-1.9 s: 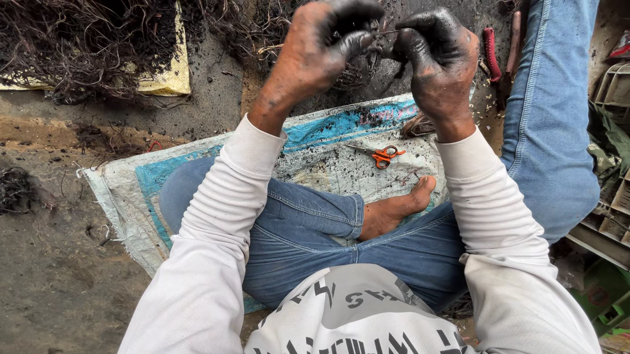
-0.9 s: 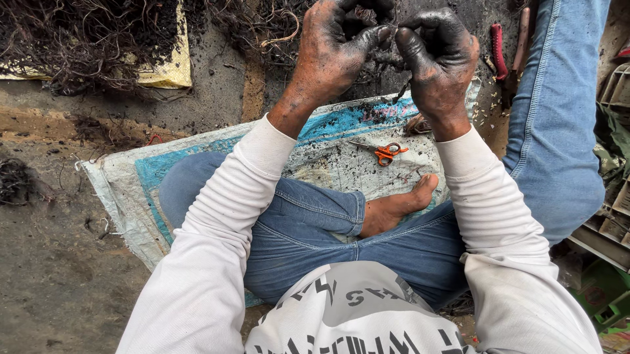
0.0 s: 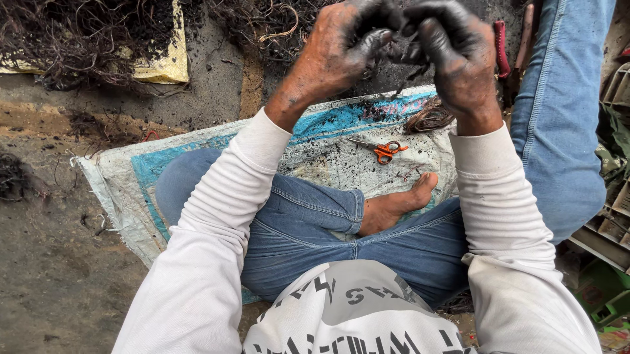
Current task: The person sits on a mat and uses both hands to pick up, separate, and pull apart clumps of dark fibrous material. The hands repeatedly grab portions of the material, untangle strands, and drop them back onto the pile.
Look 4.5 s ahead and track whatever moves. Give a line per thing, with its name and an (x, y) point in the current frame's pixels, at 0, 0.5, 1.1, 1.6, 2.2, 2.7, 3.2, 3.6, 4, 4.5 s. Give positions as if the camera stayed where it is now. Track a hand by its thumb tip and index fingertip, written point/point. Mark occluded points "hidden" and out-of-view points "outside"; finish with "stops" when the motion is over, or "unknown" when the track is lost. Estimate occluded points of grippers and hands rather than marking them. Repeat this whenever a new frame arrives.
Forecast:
small clump of dark tangled wire: (394, 51) (387, 49) (384, 48) (388, 49) (382, 50) (383, 51) (380, 49) (384, 52) (384, 48) (380, 42)
left hand: (389, 36)/(394, 21) (391, 32)/(386, 9) (391, 32)/(381, 8) (390, 26)/(388, 7) (379, 24)/(377, 5) (383, 33)/(385, 12) (385, 32)/(369, 8) (405, 45)/outside (396, 41)/(388, 6) (386, 34)/(379, 3)
right hand: (423, 26)/(411, 20) (401, 36)/(405, 24) (413, 35)/(410, 26) (439, 14)/(424, 22) (419, 24)/(403, 23) (458, 11)/(440, 20) outside/(448, 11) (416, 40)/(416, 48) (484, 4)/(471, 29) (433, 34)/(433, 11)

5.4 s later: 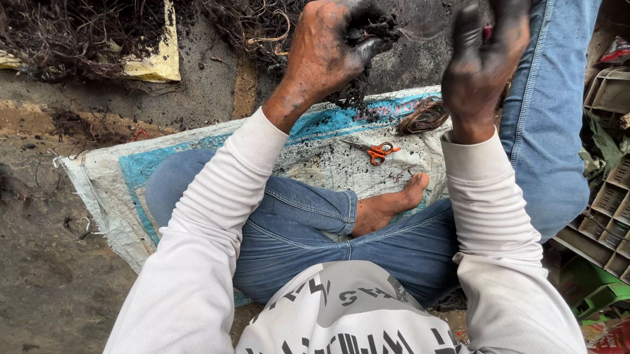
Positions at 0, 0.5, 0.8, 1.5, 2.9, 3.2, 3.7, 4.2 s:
small clump of dark tangled wire: (374, 47) (378, 57) (380, 55) (372, 56) (383, 52) (382, 53) (381, 57) (381, 58)
left hand: (386, 38)/(380, 15) (392, 43)/(391, 21) (389, 35)/(390, 17) (380, 35)/(378, 20) (383, 39)/(382, 23) (380, 34)/(385, 19) (381, 38)/(383, 15) (380, 38)/(372, 1)
right hand: (459, 9)/outside (411, 34)/(411, 31) (406, 28)/(420, 22) (397, 34)/(413, 29) (411, 30)/(416, 15) (429, 17)/(425, 8) (430, 20)/(427, 15) (388, 51)/(402, 26)

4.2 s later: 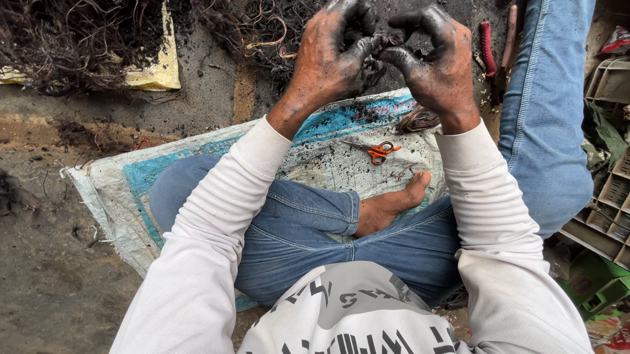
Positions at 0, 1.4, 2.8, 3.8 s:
left hand: (372, 39)/(363, 3) (377, 39)/(379, 29) stops
right hand: (381, 51)/(393, 26) (388, 41)/(391, 22) stops

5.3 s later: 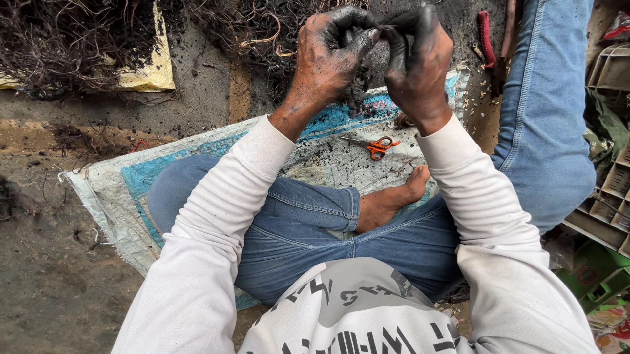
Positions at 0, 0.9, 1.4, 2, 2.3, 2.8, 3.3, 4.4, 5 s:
small clump of dark tangled wire: (366, 61) (362, 44) (366, 57) (369, 55) (369, 53) (359, 53) (358, 46) (364, 52) (372, 57)
left hand: (377, 32)/(374, 24) (359, 11)/(351, 1) (378, 39)/(377, 29) (368, 37)/(367, 10) (372, 42)/(372, 17) (364, 33)/(361, 15) (364, 29)/(353, 12) (366, 40)/(361, 22) (363, 34)/(367, 8)
right hand: (393, 29)/(416, 1) (377, 39)/(378, 21) (377, 41)/(388, 28) (390, 35)/(381, 25) (389, 31)/(380, 19) (376, 34)/(371, 21) (381, 34)/(374, 20) (375, 35)/(377, 21) (384, 33)/(373, 29)

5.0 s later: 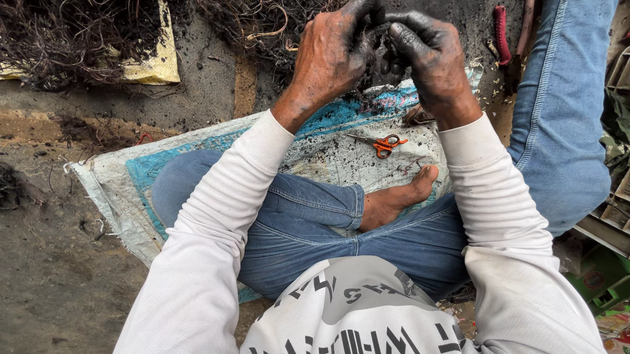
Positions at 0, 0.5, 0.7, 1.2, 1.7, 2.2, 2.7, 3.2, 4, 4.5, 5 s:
small clump of dark tangled wire: (381, 55) (381, 50) (379, 50) (389, 36) (386, 43) (387, 44) (377, 54) (376, 58) (377, 54) (373, 61) (368, 65)
left hand: (373, 31)/(377, 3) (376, 31)/outside (378, 34)/(378, 2) (386, 33)/outside (384, 36)/(384, 10) (379, 36)/(380, 10) (385, 32)/(386, 30) (386, 37)/(383, 39) (390, 33)/(395, 31) stops
right hand: (394, 30)/(383, 26) (392, 30)/(387, 31) (393, 28)/(391, 30) (414, 14)/(405, 15) (402, 24)/(396, 24) (422, 12)/(412, 32) (383, 39)/(398, 20) (402, 27)/(397, 26) (418, 13)/outside (391, 36)/(403, 14) (397, 35)/(402, 21)

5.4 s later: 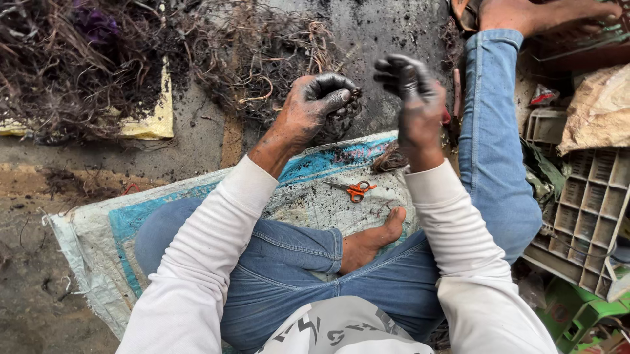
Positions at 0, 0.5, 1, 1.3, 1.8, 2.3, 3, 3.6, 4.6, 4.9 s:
small clump of dark tangled wire: (342, 113) (343, 118) (348, 115) (344, 111) (348, 127) (347, 133) (344, 133) (343, 129) (349, 112) (346, 115)
left hand: (350, 96)/(355, 92) (354, 99)/(354, 96) (353, 101)/(358, 98) (347, 93)/(339, 81) (345, 106)/(349, 89) (349, 110)/(344, 102) (344, 107)/(341, 97) (345, 105)/(341, 97) (352, 99)/(350, 87) (348, 99)/(336, 89)
right hand: (400, 72)/(390, 62) (361, 93)/(360, 87) (389, 79)/(372, 86) (372, 89)/(361, 80) (369, 108)/(370, 90) (359, 111)/(362, 95) (352, 114)/(350, 101) (357, 107)/(357, 97) (362, 92)/(366, 75) (356, 95)/(354, 88)

